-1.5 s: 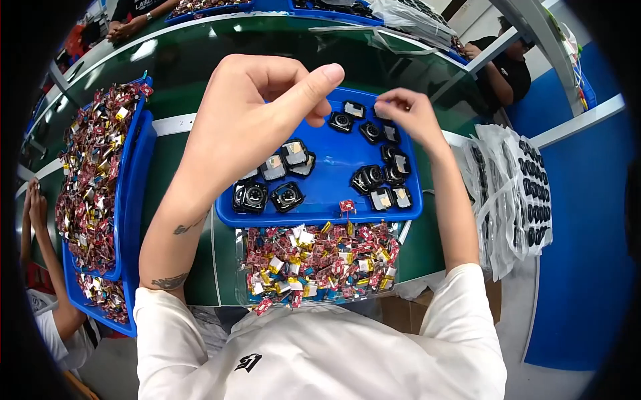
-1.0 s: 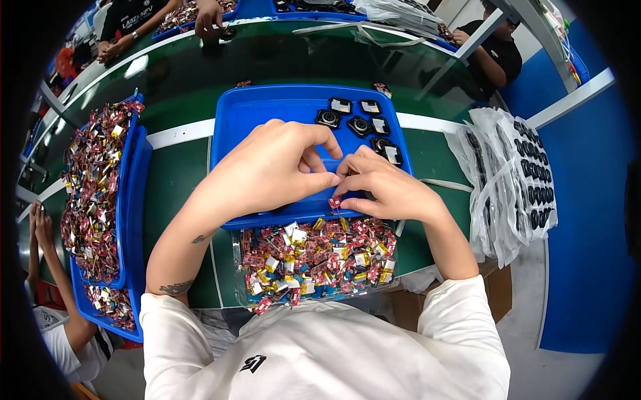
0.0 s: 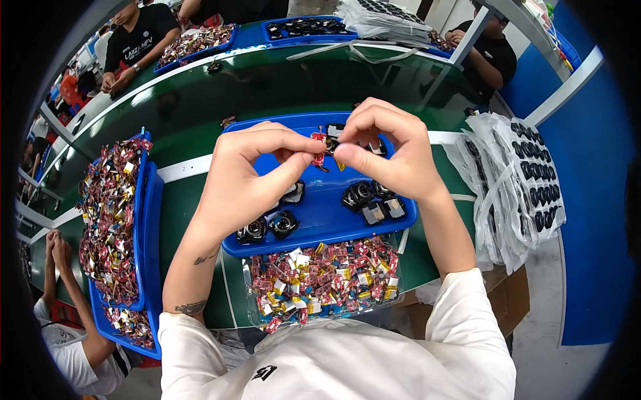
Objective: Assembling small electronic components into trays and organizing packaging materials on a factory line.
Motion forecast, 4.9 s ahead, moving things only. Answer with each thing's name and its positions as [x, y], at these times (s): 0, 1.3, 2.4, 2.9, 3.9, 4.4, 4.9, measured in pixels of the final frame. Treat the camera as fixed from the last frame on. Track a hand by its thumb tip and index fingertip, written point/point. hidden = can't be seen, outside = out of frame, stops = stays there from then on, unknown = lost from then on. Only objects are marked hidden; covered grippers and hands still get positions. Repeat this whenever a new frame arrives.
red circuit board with battery: [319, 150] [303, 159] [284, 154] [292, 158] [320, 150] [328, 142] [370, 80]
black square plastic housing: [362, 192] [362, 192] [325, 147] [323, 157] [336, 146] [343, 142] [377, 77]
left hand: [304, 162]/[317, 151] [318, 158]/[315, 157] [306, 149]/[303, 156] [307, 149]/[302, 153] [311, 157]/[306, 154] [317, 150]/[305, 151] [295, 123]/[282, 138]
right hand: [337, 150]/[346, 142] [344, 152]/[343, 145] [335, 159]/[311, 141] [322, 154]/[304, 138] [333, 139]/[324, 128] [335, 147]/[332, 128] [375, 76]/[373, 71]

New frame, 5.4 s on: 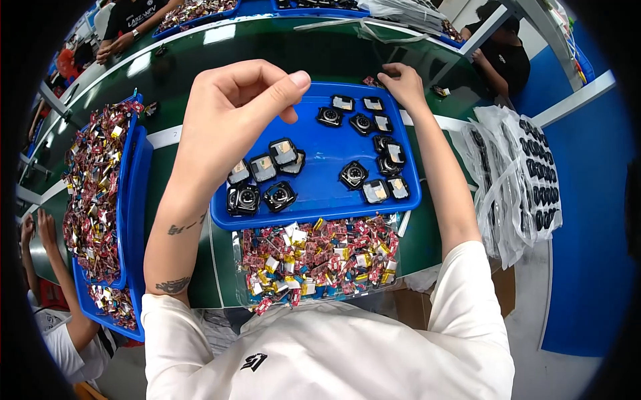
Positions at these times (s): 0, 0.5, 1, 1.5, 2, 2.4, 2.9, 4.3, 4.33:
red circuit board with battery: [371, 81] [338, 78] stops
red circuit board with battery: hidden hidden hidden [348, 243] [342, 157] [346, 121] [338, 115] [301, 118] [301, 120]
red circuit board with battery: hidden hidden [328, 233] [307, 209] [294, 210] stops
black square plastic housing: [379, 83] [344, 80] stops
left hand: [307, 78]/[293, 103] [318, 101]/[309, 110] [329, 129]/[325, 127] [339, 150]/[329, 154] [336, 148]/[325, 155] [324, 121]/[317, 123] [322, 122]/[310, 121] [329, 126]/[326, 129] [329, 129]/[324, 132]
right hand: [378, 77]/[383, 68] [330, 238]/[330, 220] [343, 240]/[343, 230] [351, 237]/[350, 229] [360, 154]/[348, 146] [354, 126]/[348, 102] [352, 137]/[341, 107] [352, 128]/[350, 128] [354, 132]/[353, 132]

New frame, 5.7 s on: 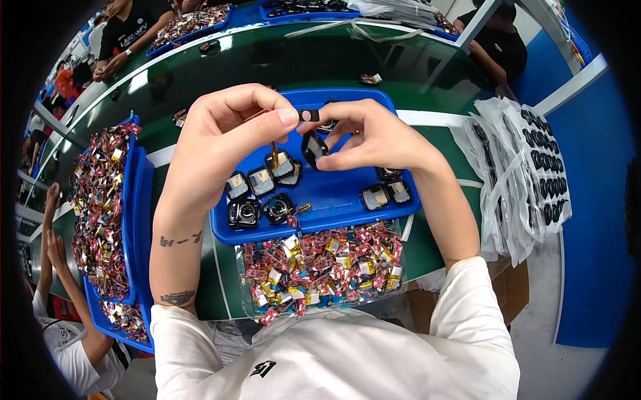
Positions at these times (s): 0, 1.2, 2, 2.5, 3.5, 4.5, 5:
red circuit board with battery: [257, 117] [278, 132] [298, 126] [331, 119] [420, 90] [406, 83] [406, 83]
red circuit board with battery: [292, 220] [292, 220] [292, 220] [292, 220] [292, 220] [325, 114] [331, 110]
black square plastic housing: [314, 150] [317, 128] [328, 122] [343, 110] [423, 90] [410, 86] [410, 86]
left hand: [291, 115]/[291, 122] [301, 121]/[300, 121] [312, 123]/[308, 113] [321, 126]/[314, 128] [285, 78]/[278, 127] [296, 113]/[293, 106] [309, 128]/[302, 129]
right hand: [327, 163]/[310, 135] [319, 126]/[310, 104] [332, 109]/[324, 101] [342, 104]/[345, 89] [423, 84]/[425, 85] [333, 104]/[322, 90] [348, 105]/[342, 87]

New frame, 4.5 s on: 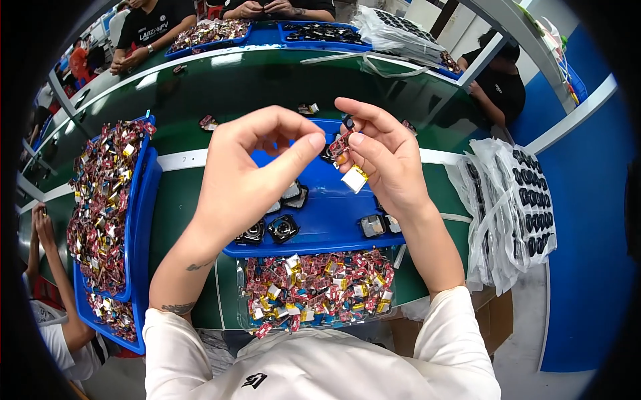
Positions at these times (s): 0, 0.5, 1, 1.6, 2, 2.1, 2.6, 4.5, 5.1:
red circuit board with battery: [340, 146] [347, 143] [344, 146] [315, 155] [298, 153] [300, 152] [304, 155] [305, 163] [328, 154]
black square plastic housing: hidden hidden hidden hidden hidden hidden hidden [333, 165] [345, 156]
left hand: [319, 143]/[315, 136] [325, 157]/[318, 157] [316, 158]/[312, 153] [321, 162]/[313, 159] [324, 160]/[318, 156] [324, 159]/[319, 156] [329, 158]/[324, 158] [316, 156]/[310, 156] [321, 156]/[319, 144]
right hand: [349, 138]/[340, 124] [361, 140]/[357, 123] [359, 141]/[358, 118] [349, 151]/[348, 135] [348, 154]/[345, 150] [349, 155]/[344, 153] [358, 144]/[352, 147] [328, 163]/[315, 147] [347, 145]/[333, 131]

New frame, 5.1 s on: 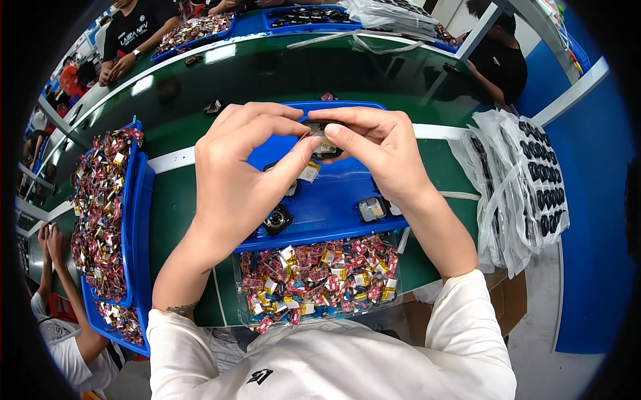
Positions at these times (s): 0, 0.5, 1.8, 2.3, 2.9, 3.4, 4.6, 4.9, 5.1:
red circuit board with battery: [306, 138] [317, 137] [421, 106] [394, 105] stops
red circuit board with battery: hidden hidden hidden [307, 266] [320, 167] [324, 159] [313, 154] [319, 157] [314, 160]
red circuit board with battery: hidden hidden hidden hidden [312, 219] [339, 215] hidden hidden [351, 175]
black square plastic housing: [324, 139] [331, 135] [423, 106] [396, 107] stops
left hand: [301, 141]/[297, 129] [309, 151]/[299, 150] [288, 107]/[283, 134] [304, 127]/[301, 103] [308, 148]/[303, 156] [323, 169]/[311, 158] [296, 154]/[289, 136] [304, 165]/[294, 144] [300, 167]/[290, 146]
right hand: [330, 126]/[314, 114] [333, 126]/[323, 113] [419, 99]/[424, 100] [314, 271]/[313, 258] [332, 162]/[329, 144] [335, 156]/[334, 129] [340, 173]/[330, 154] [343, 183]/[343, 162] [336, 190]/[337, 166]

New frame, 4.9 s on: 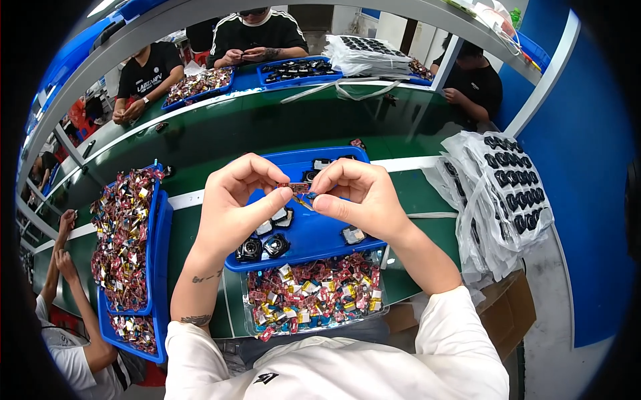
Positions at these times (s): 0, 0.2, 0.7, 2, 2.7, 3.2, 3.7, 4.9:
red circuit board with battery: [298, 188] [295, 190] [295, 189] [294, 211] [310, 207] [287, 144] hidden hidden
red circuit board with battery: hidden [321, 199] [328, 194] [328, 205] [326, 214] [350, 172] [357, 155] [302, 173]
left hand: [288, 194]/[282, 180] [286, 195]/[279, 182] [285, 192]/[275, 182] [292, 186]/[296, 197] [305, 217]/[301, 199] [289, 149]/[276, 142] [315, 42]/[319, 32] [289, 165]/[294, 173]
right hand: [315, 204]/[316, 191] [312, 209]/[312, 194] [316, 205]/[315, 191] [316, 209]/[310, 188] [326, 203]/[323, 193] [355, 167]/[354, 156] [360, 150]/[360, 139] [317, 171]/[322, 161]

